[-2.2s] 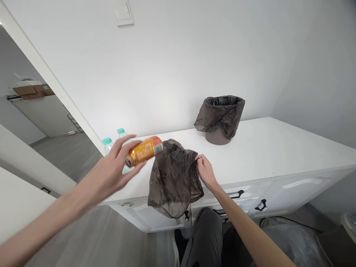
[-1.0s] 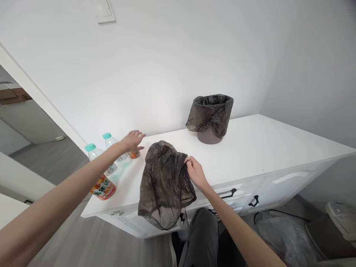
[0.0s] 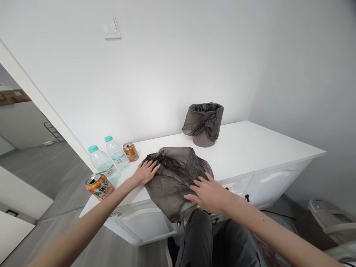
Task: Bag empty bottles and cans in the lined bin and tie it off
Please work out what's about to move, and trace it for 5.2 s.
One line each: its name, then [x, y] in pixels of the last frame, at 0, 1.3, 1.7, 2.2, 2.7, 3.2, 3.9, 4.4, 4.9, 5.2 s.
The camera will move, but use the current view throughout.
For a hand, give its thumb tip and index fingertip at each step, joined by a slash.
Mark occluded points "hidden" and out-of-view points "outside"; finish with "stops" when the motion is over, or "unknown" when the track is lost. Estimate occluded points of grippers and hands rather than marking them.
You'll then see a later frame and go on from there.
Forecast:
loose black trash bag: [176, 179] [178, 165] [164, 173] [165, 186] [175, 168] [175, 175] [175, 169] [176, 169] [194, 166] [214, 160]
left hand: [160, 168]/[162, 163] [153, 189]/[158, 173] [142, 200]/[145, 182] [130, 208]/[146, 195] [170, 196]/[173, 176] [162, 187]/[163, 189] [174, 181]/[175, 169] [169, 180]/[171, 168] [165, 179]/[163, 167] [166, 180]/[164, 169]
right hand: [185, 197]/[182, 193] [151, 188]/[148, 171] [180, 162]/[178, 157] [162, 209]/[151, 187] [178, 170]/[183, 154] [185, 183]/[180, 181] [174, 170]/[168, 164] [176, 171]/[174, 163] [199, 167]/[195, 159] [221, 159]/[216, 152]

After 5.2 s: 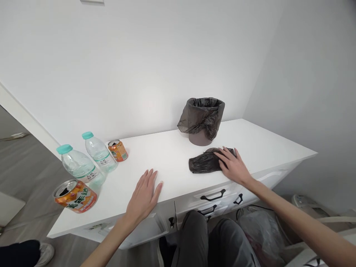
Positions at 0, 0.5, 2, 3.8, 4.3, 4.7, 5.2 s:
clear bottle with teal cap: [100, 153] [100, 153] [100, 153] [100, 153] [126, 141] [145, 131] [167, 121]
loose black trash bag: [211, 161] [224, 153] stops
small mauve bin: [203, 123] [203, 123] [196, 123] [177, 143] stops
black bin liner: [202, 116] [202, 116] [195, 115] [177, 130] stops
left hand: [160, 186]/[157, 172] [160, 186]/[158, 173] [165, 180]/[163, 169] unknown
right hand: [220, 161]/[214, 153] [209, 159]/[211, 151] [195, 111]/[197, 110] [215, 158]/[213, 157] stops

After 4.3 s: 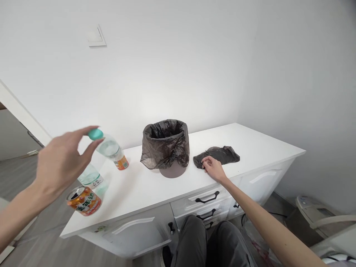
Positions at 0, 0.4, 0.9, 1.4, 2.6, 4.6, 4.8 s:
clear bottle with teal cap: [127, 151] [143, 142] [162, 131] [160, 132] hidden hidden hidden

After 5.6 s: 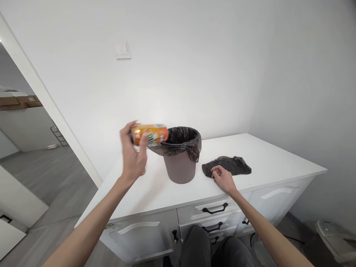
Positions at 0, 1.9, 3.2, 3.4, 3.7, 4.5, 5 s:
small mauve bin: [181, 156] [181, 156] [181, 156] [181, 156] [181, 156] [175, 160] [170, 161]
black bin liner: [180, 142] [180, 142] [180, 142] [180, 142] [180, 142] [175, 146] [171, 151]
right hand: [214, 172]/[212, 172] [214, 172]/[212, 172] [215, 172]/[213, 172] [214, 173]/[212, 172] [211, 168]/[210, 167] [178, 163]/[176, 160] [174, 177]/[173, 175]

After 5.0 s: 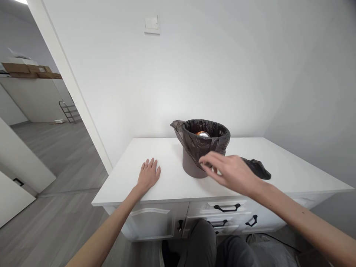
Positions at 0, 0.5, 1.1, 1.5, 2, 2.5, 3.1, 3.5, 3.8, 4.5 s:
orange drink can: [203, 135] [203, 135] [203, 135] [203, 135] [203, 135] [221, 123] hidden hidden hidden [233, 124]
small mauve bin: [200, 151] [200, 150] [201, 150] [201, 150] [203, 149] [219, 136] [234, 137] [234, 137] [233, 138] [231, 137]
black bin liner: [202, 140] [201, 141] [202, 141] [202, 141] [203, 139] [220, 127] [235, 127] [236, 127] [234, 128] [231, 128]
right hand: [204, 168]/[201, 166] [210, 143]/[214, 141] [207, 143]/[218, 145] [208, 143]/[217, 145] [206, 142]/[216, 143] [219, 128]/[227, 131] [235, 127]/[240, 126] [239, 134]/[241, 124] [241, 135]/[242, 123] [236, 134]/[242, 128]

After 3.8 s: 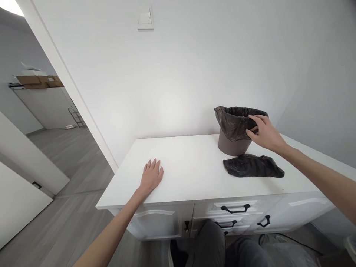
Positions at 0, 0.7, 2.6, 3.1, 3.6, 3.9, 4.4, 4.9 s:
small mauve bin: [238, 133] [236, 132] [199, 155] [198, 156] [202, 170] [201, 174] stops
black bin liner: [239, 122] [236, 123] [197, 139] [196, 135] [202, 132] [201, 129] [201, 147] [194, 146]
left hand: [161, 169]/[160, 162] [161, 168]/[160, 162] [160, 103]/[154, 95] [157, 104]/[152, 97] [136, 104]/[129, 97] [133, 102]/[123, 98] [112, 150]/[107, 145] [173, 156]/[173, 136]
right hand: [247, 131]/[248, 117] [242, 129]/[248, 122] [228, 141]/[238, 142] [226, 140]/[241, 137] [274, 112]/[293, 114] [280, 111]/[289, 110] [313, 160]/[305, 157] [244, 170]/[230, 162]

